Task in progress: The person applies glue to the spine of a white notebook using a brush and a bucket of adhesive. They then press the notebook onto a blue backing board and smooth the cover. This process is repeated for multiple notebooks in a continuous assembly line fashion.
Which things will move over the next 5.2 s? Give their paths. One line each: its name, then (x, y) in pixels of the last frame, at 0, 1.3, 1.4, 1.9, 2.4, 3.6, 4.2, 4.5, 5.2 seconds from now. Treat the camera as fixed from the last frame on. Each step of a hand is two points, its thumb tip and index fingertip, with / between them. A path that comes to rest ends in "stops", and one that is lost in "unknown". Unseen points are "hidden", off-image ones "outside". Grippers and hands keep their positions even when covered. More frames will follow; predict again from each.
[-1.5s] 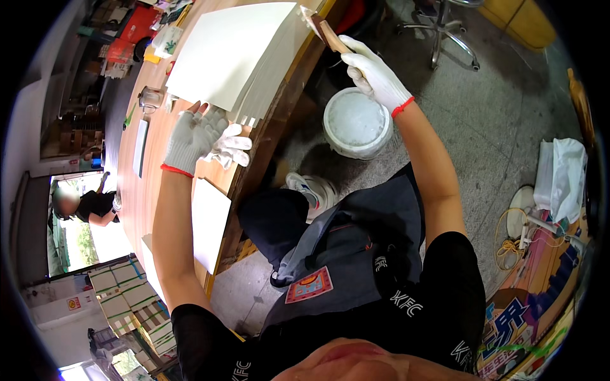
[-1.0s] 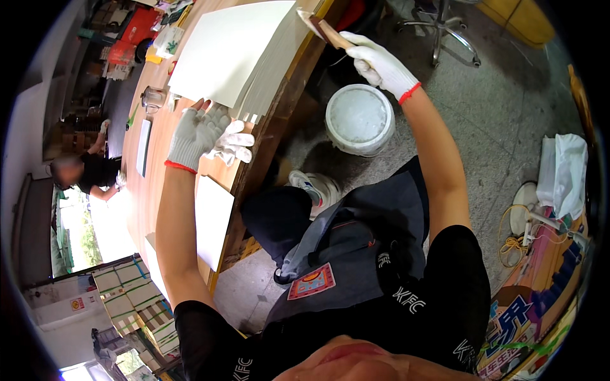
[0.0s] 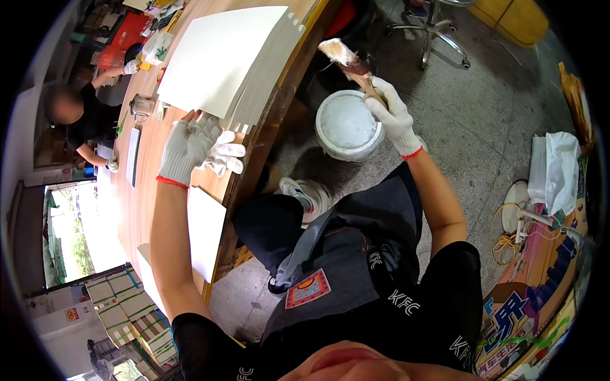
wide wooden glue brush: (355, 69) (288, 61) (265, 117) (335, 133) (328, 164) stops
white notebook block: (219, 59) (219, 59) (219, 59) (218, 57) (179, 141) (181, 214) stops
left hand: (191, 113)/(201, 110) (193, 110)/(203, 108) (193, 110)/(203, 108) (195, 97)/(201, 94) (158, 189)/(165, 186) (219, 258)/(202, 258) stops
right hand: (368, 102)/(370, 80) (298, 94)/(303, 73) (282, 148)/(284, 122) (343, 134)/(345, 117) (196, 98)/(206, 103) (230, 186)/(214, 172) stops

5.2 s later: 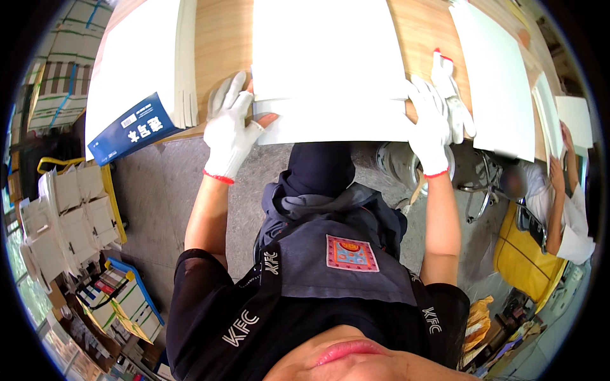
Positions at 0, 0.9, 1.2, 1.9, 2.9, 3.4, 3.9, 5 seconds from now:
spare white glove with red cuff: (451, 94) (451, 94) (451, 94) (451, 94) (432, 85) (242, 97) (399, 90) (451, 87)
white notebook block: (326, 40) (337, 35) (338, 27) (338, 27) (338, 27) (338, 27) (338, 27) (327, 22)
blue cover strip with white back: (332, 122) (349, 116) (343, 105) (330, 80) (331, 79) (335, 80) (324, 82) (326, 75)
left hand: (270, 116)/(251, 84) (287, 131)/(301, 90) (286, 110)/(297, 91) (284, 76)/(267, 69) (287, 76)/(345, 76) (308, 71)/(359, 79) (278, 75)/(347, 75) (276, 71)/(277, 69)
right hand: (397, 108)/(409, 85) (398, 108)/(413, 83) (370, 96)/(377, 80) (358, 73)/(375, 62) (426, 97)/(431, 84) (262, 123)/(264, 102) (391, 104)/(393, 95) (395, 85)/(388, 63)

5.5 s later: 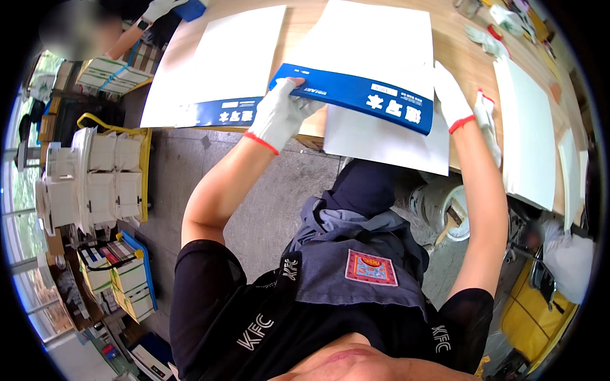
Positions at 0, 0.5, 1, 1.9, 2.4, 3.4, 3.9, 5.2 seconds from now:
white notebook block: (367, 55) (227, 62) (240, 62) (239, 54) stops
white notebook block: (527, 131) (527, 131) (527, 131) (527, 131) (552, 168) (408, 74) (394, 74) (394, 75)
blue cover strip with white back: (353, 95) (222, 109) (232, 109) (223, 111) stops
left hand: (298, 79)/(297, 77) (180, 107)/(174, 106) (189, 104)/(181, 99) (483, 109)/(481, 112) (519, 123)/(514, 124) (328, 86)/(317, 66) (327, 135)/(315, 110) (331, 134)/(317, 103)
right hand: (419, 62)/(412, 61) (262, 52)/(281, 52) (270, 65)/(294, 61) (379, 187)/(379, 177) (437, 219)/(427, 211) (447, 98)/(451, 101) (429, 146)/(450, 124) (429, 146)/(449, 123)

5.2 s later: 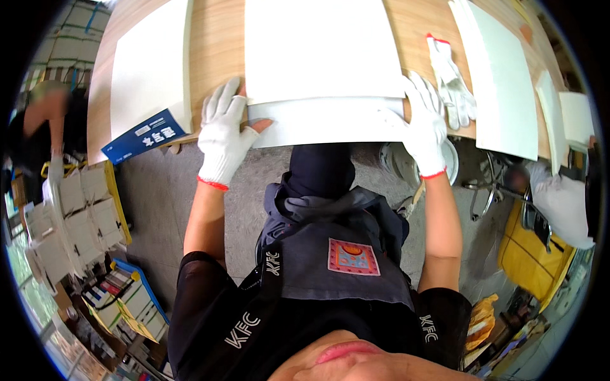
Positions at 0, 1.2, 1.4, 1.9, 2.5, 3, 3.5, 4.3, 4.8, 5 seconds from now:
spare white glove with red cuff: (451, 82) (451, 82) (451, 82) (451, 82) (451, 82) (364, 87) (280, 95) (435, 70) (451, 79) (451, 79)
white notebook block: (320, 40) (320, 37) (330, 8) (330, 8) (330, 8) (330, 8) (330, 8) (330, 8) (327, 20) (326, 16)
blue cover strip with white back: (329, 122) (340, 114) (334, 101) (326, 83) (324, 83) (315, 82) (346, 78) (332, 80) (326, 77) (326, 74)
left hand: (268, 122)/(243, 92) (283, 131)/(292, 92) (280, 114)/(287, 93) (280, 80)/(269, 69) (279, 87)/(357, 83) (278, 79)/(335, 57) (294, 65)/(357, 78) (313, 69)/(355, 70) (244, 101)/(264, 94) (282, 81)/(285, 77)
right hand: (384, 110)/(405, 80) (395, 99)/(405, 73) (372, 84)/(374, 71) (356, 64)/(373, 58) (378, 61)/(382, 45) (383, 100)/(383, 92) (299, 111)/(299, 97) (444, 84)/(446, 70) (386, 91)/(376, 70) (388, 91)/(381, 70)

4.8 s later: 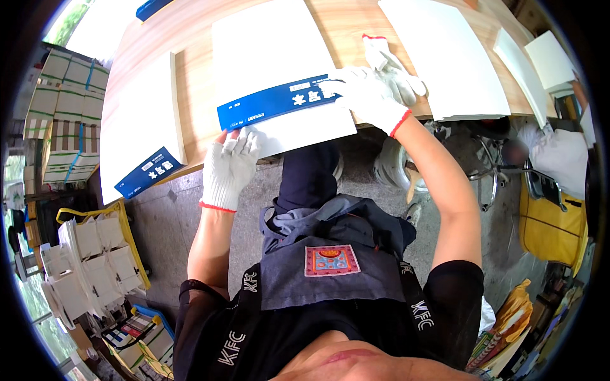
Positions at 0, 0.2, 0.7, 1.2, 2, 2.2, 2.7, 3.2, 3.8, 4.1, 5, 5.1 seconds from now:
spare white glove with red cuff: (392, 70) (392, 70) (388, 68) (364, 92) (395, 92) stops
white notebook block: (272, 55) (271, 52) (273, 52) (275, 50) (261, 52) (257, 50) (137, 121) (153, 120) (149, 115) (154, 105) stops
blue cover strip with white back: (278, 100) (278, 97) (281, 96) (284, 95) (265, 97) (248, 106) (150, 168) (165, 164) (162, 161) (144, 170) stops
left hand: (223, 134)/(238, 126) (250, 113)/(253, 109) (268, 98)/(261, 94) (269, 98)/(259, 91) (248, 103)/(247, 103) (211, 110)/(208, 109) (116, 186)/(121, 185) (134, 178)/(132, 181) (125, 182)/(122, 179) (158, 120)/(137, 103) (417, 50)/(420, 67) (423, 53)/(422, 68)
right hand: (339, 100)/(326, 85) (340, 100)/(329, 83) (360, 90)/(352, 83) (365, 95)/(363, 84) (312, 37)/(306, 44) (311, 41)/(308, 37) (163, 94)/(170, 88) (176, 104)/(192, 95) (168, 110)/(178, 106) (193, 158)/(200, 141) (359, 179)/(354, 174) (393, 174)/(396, 169)

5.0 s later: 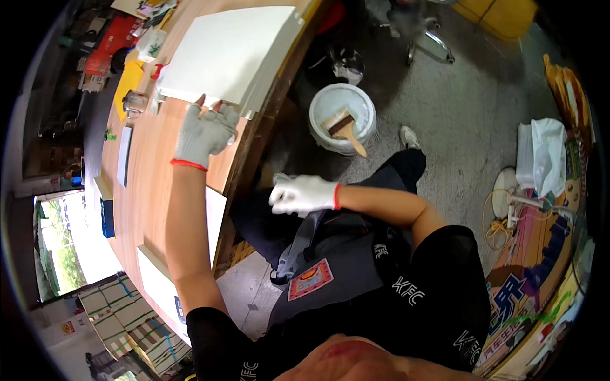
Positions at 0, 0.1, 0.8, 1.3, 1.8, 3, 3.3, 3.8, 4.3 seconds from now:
wide wooden glue brush: (342, 127) (342, 127) (342, 20) (332, 12) (336, 15) (275, 142) (341, 121) (342, 131) (342, 131)
white notebook block: (224, 55) (224, 55) (224, 55) (224, 55) (224, 55) (224, 55) (227, 54) (210, 59) (171, 199)
left hand: (200, 100)/(217, 101) (202, 96)/(220, 97) (201, 107)/(213, 100) (200, 108)/(212, 103) (200, 108)/(210, 102) (201, 108)/(214, 104) (201, 94)/(213, 91) (172, 104)/(180, 101) (166, 240)/(170, 237)
right hand: (277, 209)/(279, 205) (315, 162)/(318, 154) (357, 51)/(358, 30) (356, 38)/(348, 19) (357, 39)/(350, 23) (302, 169)/(297, 149) (347, 142)/(348, 129) (297, 9)/(285, 38) (189, 157)/(199, 157)

